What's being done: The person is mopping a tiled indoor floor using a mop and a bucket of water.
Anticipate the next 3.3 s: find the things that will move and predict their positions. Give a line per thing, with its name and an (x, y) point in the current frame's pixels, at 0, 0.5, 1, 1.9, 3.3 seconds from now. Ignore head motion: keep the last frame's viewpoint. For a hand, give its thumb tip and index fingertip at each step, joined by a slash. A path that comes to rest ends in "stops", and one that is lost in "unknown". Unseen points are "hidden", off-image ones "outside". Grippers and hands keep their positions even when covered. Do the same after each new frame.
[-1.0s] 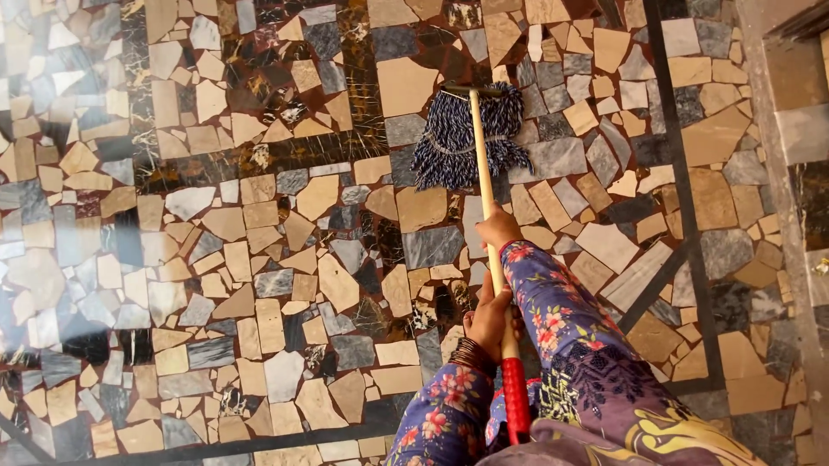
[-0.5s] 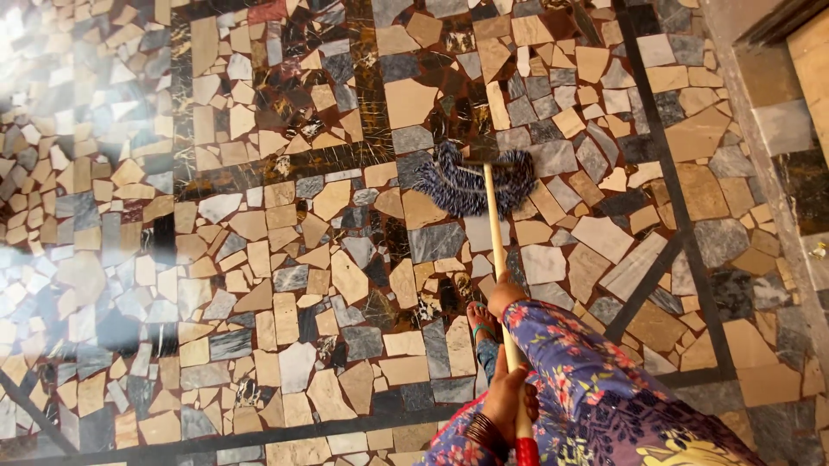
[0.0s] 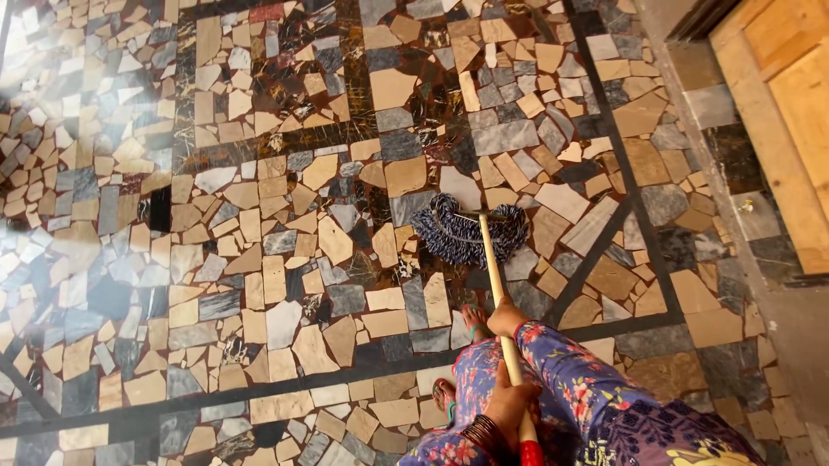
blue string mop with wooden handle: (494, 265) (509, 233) (521, 163) (552, 247) (588, 113)
left hand: (535, 389)/(506, 357) (526, 347)/(499, 318) (567, 241)/(543, 225) (606, 395)/(571, 362) (597, 143)/(590, 135)
right hand: (496, 320)/(510, 307) (493, 274)/(505, 254) (522, 218)/(532, 194) (565, 318)/(572, 290) (572, 139)/(573, 138)

